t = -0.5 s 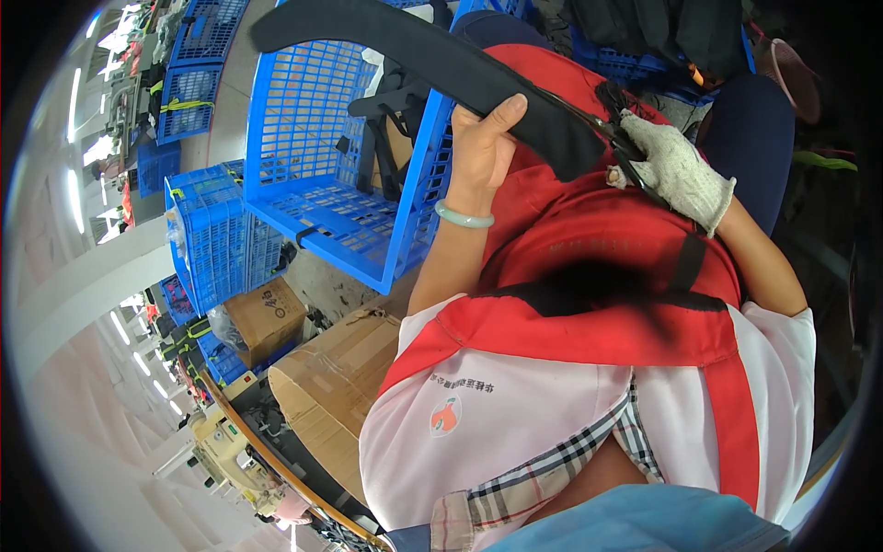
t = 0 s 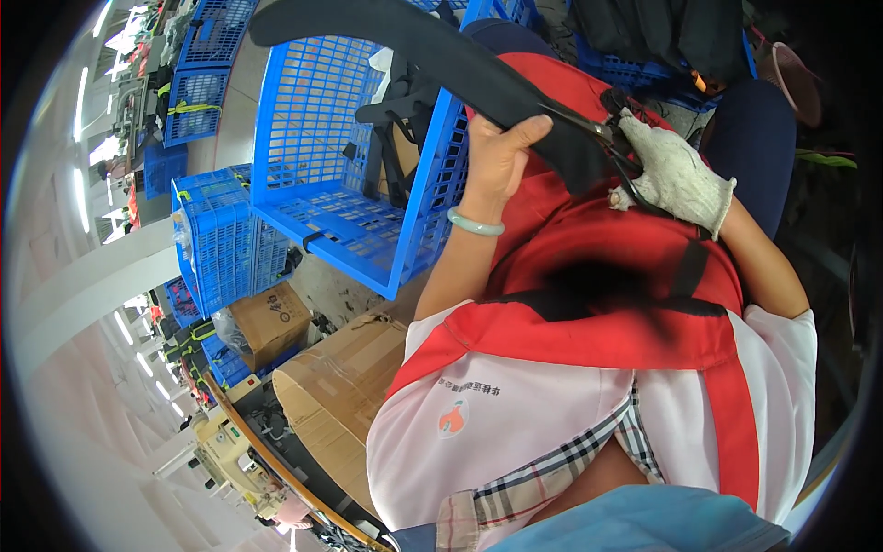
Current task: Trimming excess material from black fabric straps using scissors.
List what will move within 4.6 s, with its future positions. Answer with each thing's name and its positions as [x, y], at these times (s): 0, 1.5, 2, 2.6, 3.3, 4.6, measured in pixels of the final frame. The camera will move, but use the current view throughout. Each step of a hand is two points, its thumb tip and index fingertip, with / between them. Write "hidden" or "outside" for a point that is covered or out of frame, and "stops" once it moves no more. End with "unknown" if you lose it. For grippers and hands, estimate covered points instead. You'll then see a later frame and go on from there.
curved black padded strap: [444, 58] [456, 67] [481, 74] [476, 76] [496, 94] [500, 87]
black-handled scissors: [603, 132] [589, 126] [593, 114] [590, 122] stops
left hand: [546, 122]/[535, 100] [531, 113]/[520, 89] [512, 95]/[510, 78] [508, 102]/[506, 85] [505, 104]/[509, 90] [522, 112]/[526, 94]
right hand: [613, 197]/[619, 132] [599, 159]/[599, 125] [603, 155]/[614, 128] [602, 159]/[611, 151] [587, 178]/[600, 142] [595, 167]/[607, 147]

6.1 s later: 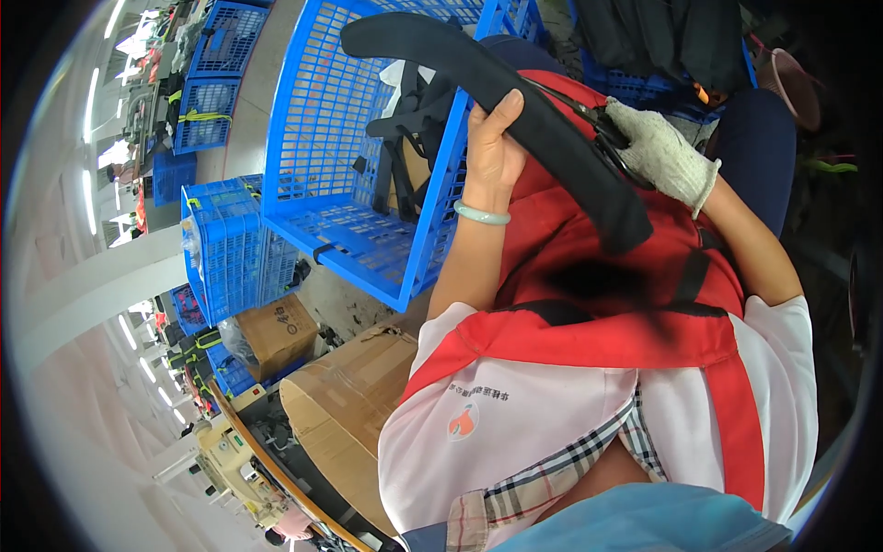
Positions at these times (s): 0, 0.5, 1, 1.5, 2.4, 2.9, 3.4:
curved black padded strap: [516, 99] [520, 103] [494, 74] [510, 87] [474, 76] [480, 81] [483, 85]
left hand: [521, 100]/[513, 81] [516, 96]/[517, 79] [541, 95]/[528, 78] [538, 105]/[528, 82] [534, 99]/[521, 78] [527, 105]/[513, 85] [529, 107]/[515, 86]
right hand: [602, 144]/[604, 121] [608, 132]/[612, 110] [604, 147]/[615, 117] [602, 161]/[614, 129] [596, 140]/[601, 127] [593, 178]/[600, 118] [595, 176]/[606, 116]

